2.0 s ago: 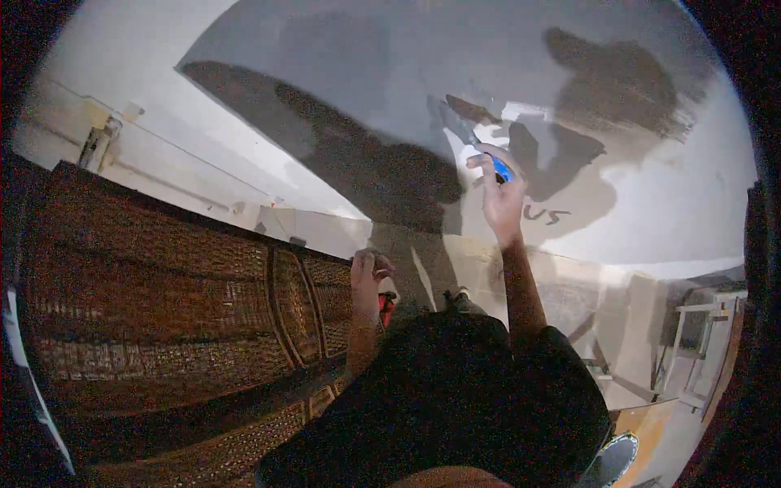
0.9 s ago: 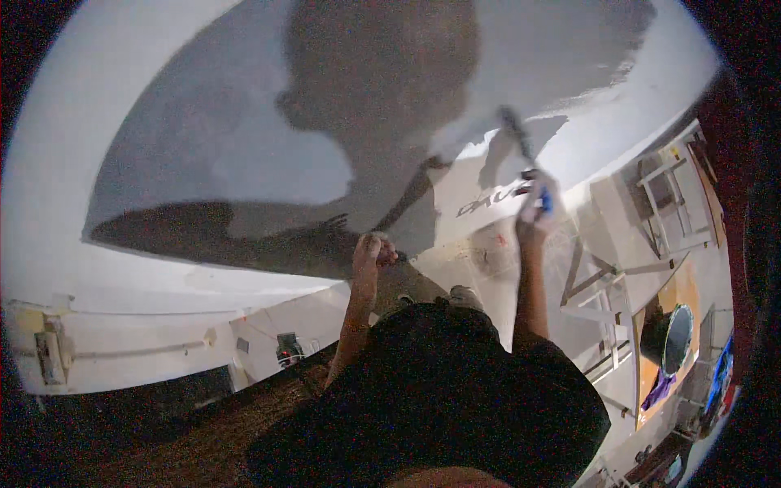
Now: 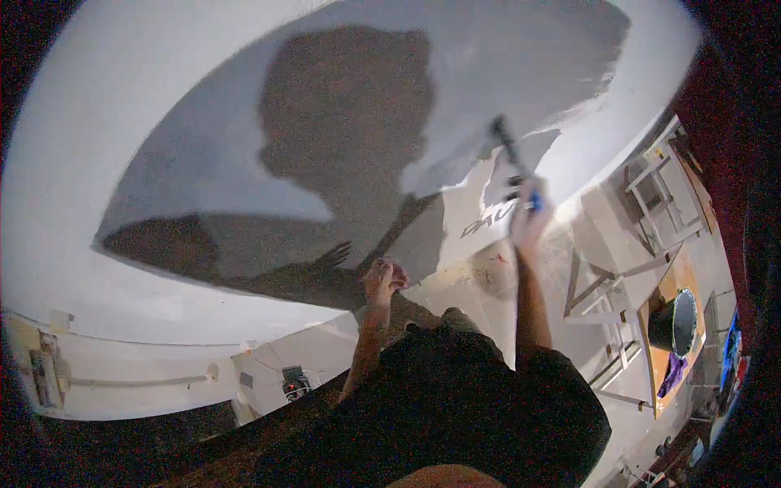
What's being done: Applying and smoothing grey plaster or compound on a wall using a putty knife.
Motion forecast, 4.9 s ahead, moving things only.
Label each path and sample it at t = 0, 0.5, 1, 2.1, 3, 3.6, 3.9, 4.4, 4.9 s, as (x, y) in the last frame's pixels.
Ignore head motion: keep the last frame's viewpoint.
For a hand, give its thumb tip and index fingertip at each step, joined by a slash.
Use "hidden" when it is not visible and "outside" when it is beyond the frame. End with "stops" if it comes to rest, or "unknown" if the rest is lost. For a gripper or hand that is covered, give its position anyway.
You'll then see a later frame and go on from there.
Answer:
blue-handled paintbrush: (516, 161) (554, 143) (539, 137) (439, 183) (592, 106) (571, 100) (468, 121) (414, 153) (485, 144)
left hand: (387, 261)/(394, 266) (385, 260)/(393, 260) (411, 250)/(416, 249) (434, 257)/(437, 253) (399, 242)/(405, 241) (377, 246)/(385, 246) (378, 246)/(386, 245) (395, 246)/(404, 244) (432, 282)/(436, 280)
right hand: (524, 191)/(519, 184) (556, 165)/(548, 159) (552, 162)/(539, 160) (464, 207)/(462, 191) (588, 128)/(579, 117) (576, 120)/(563, 115) (492, 141)/(480, 138) (446, 179)/(441, 158) (483, 162)/(480, 153)

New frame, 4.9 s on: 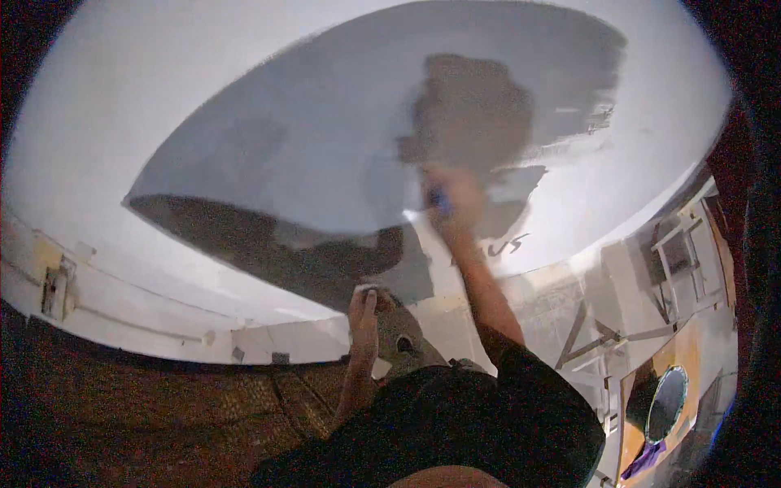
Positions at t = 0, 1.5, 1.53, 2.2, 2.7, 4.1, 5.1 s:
blue-handled paintbrush: (430, 173) (618, 384) (621, 390) (682, 419) (660, 405) (690, 405) (606, 260)
left hand: (369, 292)/(377, 292) (481, 445)/(489, 439) (490, 447)/(496, 440) (618, 436)/(617, 433) (645, 429)/(643, 426) (664, 415)/(663, 412) (541, 356)/(544, 353)
right hand: (424, 190)/(424, 181) (624, 394)/(618, 390) (625, 401)/(619, 397) (688, 422)/(684, 420) (659, 413)/(656, 407) (696, 413)/(693, 410) (634, 271)/(621, 264)

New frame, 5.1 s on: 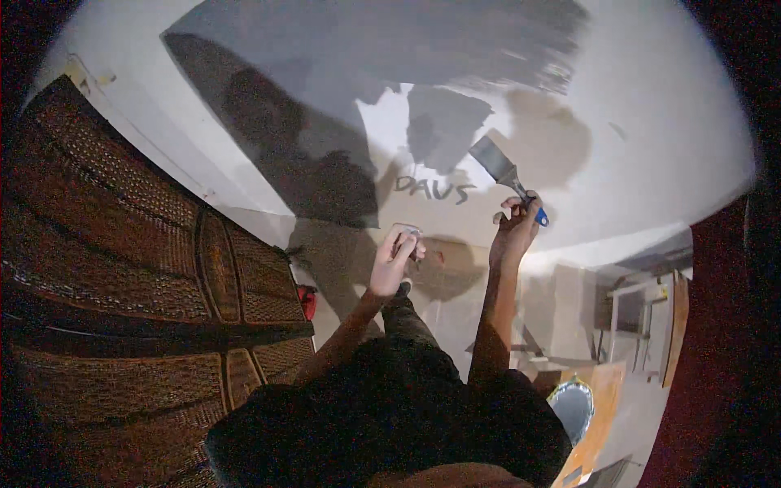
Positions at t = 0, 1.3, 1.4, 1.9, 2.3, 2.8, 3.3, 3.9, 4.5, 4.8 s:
blue-handled paintbrush: (510, 179) (400, 89) (408, 89) (510, 113) (560, 143) (471, 107) (484, 117) (492, 124) (507, 127) (564, 148)
left hand: (413, 237)/(418, 237) (407, 107)/(392, 91) (414, 106)/(399, 89) (522, 142)/(511, 118) (570, 178)/(573, 157) (499, 137)/(487, 112) (503, 156)/(502, 129) (517, 164)/(516, 137) (536, 166)/(516, 144) (581, 199)/(571, 165)
right hand: (540, 202)/(528, 193) (414, 97)/(406, 96) (422, 97)/(414, 96) (532, 134)/(521, 130) (574, 173)/(565, 167) (492, 126)/(485, 122) (503, 135)/(491, 132) (518, 148)/(505, 145) (521, 140)/(516, 142) (581, 173)/(571, 167)

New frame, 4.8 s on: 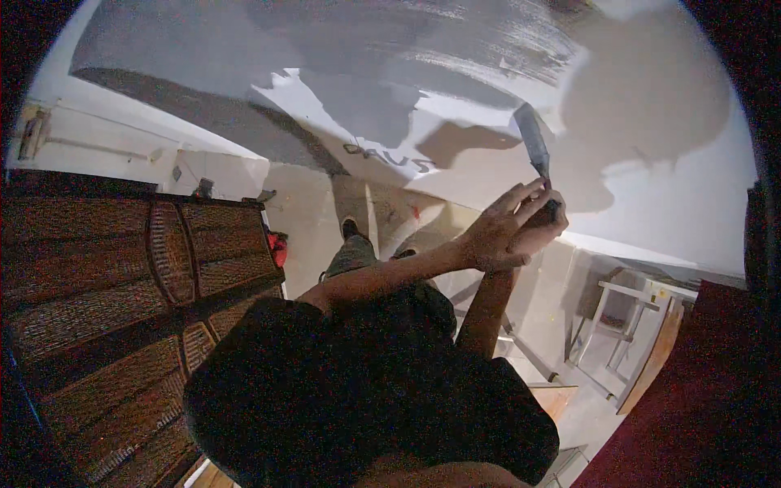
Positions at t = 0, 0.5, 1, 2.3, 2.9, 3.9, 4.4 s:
blue-handled paintbrush: (541, 162) (499, 135) (459, 126) (549, 143) (540, 146) (443, 101) (489, 124)
left hand: (534, 258)/(542, 194) (500, 206)/(491, 156) (480, 205)/(465, 152) (537, 232)/(548, 177) (516, 237)/(532, 175) (460, 164)/(453, 129) (495, 205)/(499, 164)
right hand: (560, 205)/(546, 191) (514, 187)/(500, 181) (491, 157)/(467, 148) (541, 184)/(542, 173) (531, 174)/(509, 154) (481, 149)/(469, 137) (513, 168)/(490, 160)

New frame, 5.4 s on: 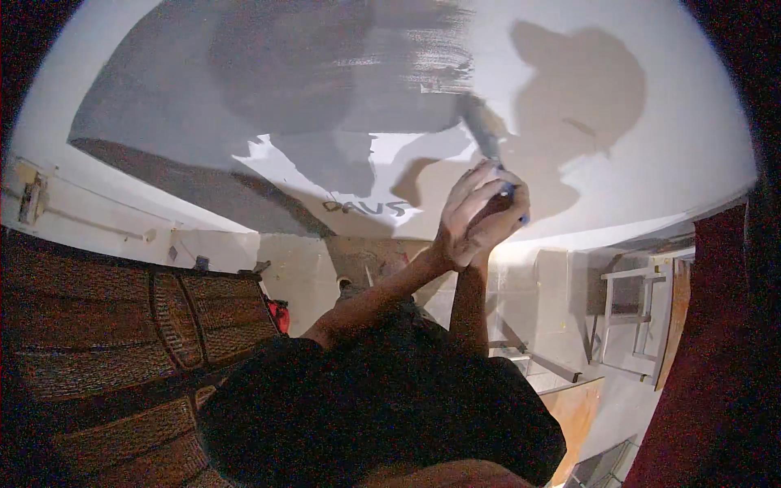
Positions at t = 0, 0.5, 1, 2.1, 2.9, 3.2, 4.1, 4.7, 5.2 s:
blue-handled paintbrush: (491, 151) (485, 155) (445, 147) (393, 135) (525, 154) (473, 147) (423, 144) (319, 131) (222, 132)
left hand: (496, 233)/(495, 179) (490, 233)/(485, 175) (472, 197)/(453, 173) (418, 192)/(401, 153) (542, 226)/(551, 199) (489, 230)/(481, 176) (400, 237)/(417, 172) (314, 182)/(322, 149) (246, 166)/(239, 144)
right hand: (518, 186)/(498, 175) (512, 181)/(490, 174) (470, 180)/(451, 178) (423, 150)/(404, 150) (545, 192)/(530, 186) (501, 174)/(486, 174) (446, 182)/(431, 191) (330, 148)/(324, 154) (238, 141)/(242, 153)

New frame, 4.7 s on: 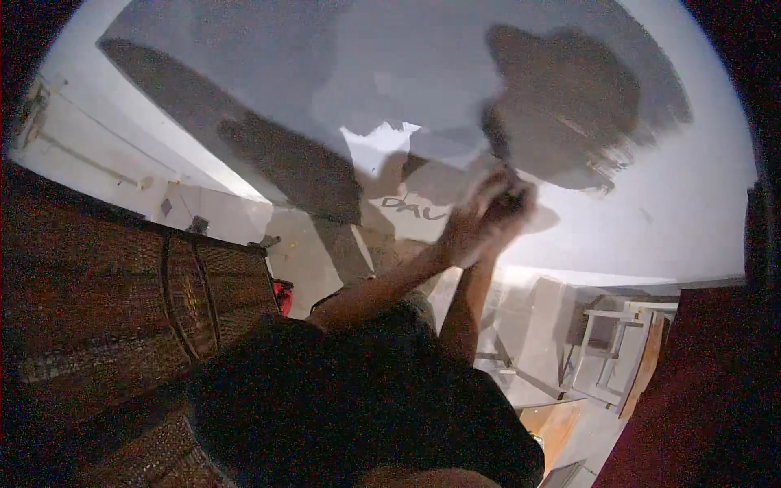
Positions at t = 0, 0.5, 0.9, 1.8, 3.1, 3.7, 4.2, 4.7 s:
blue-handled paintbrush: (504, 159) (394, 107) (549, 176) (582, 192) (637, 263) (490, 176) (492, 153) (398, 145)
left hand: (488, 207)/(488, 172) (425, 164)/(401, 128) (525, 249)/(541, 200) (575, 253)/(575, 206) (603, 297)/(601, 269) (463, 260)/(459, 240) (334, 222)/(347, 215) (329, 213)/(344, 205)
right hand: (515, 182)/(504, 184) (429, 133)/(420, 145) (568, 223)/(541, 217) (594, 216)/(580, 215) (644, 288)/(635, 281) (488, 201)/(491, 196) (494, 174)/(492, 166) (394, 161)/(397, 159)

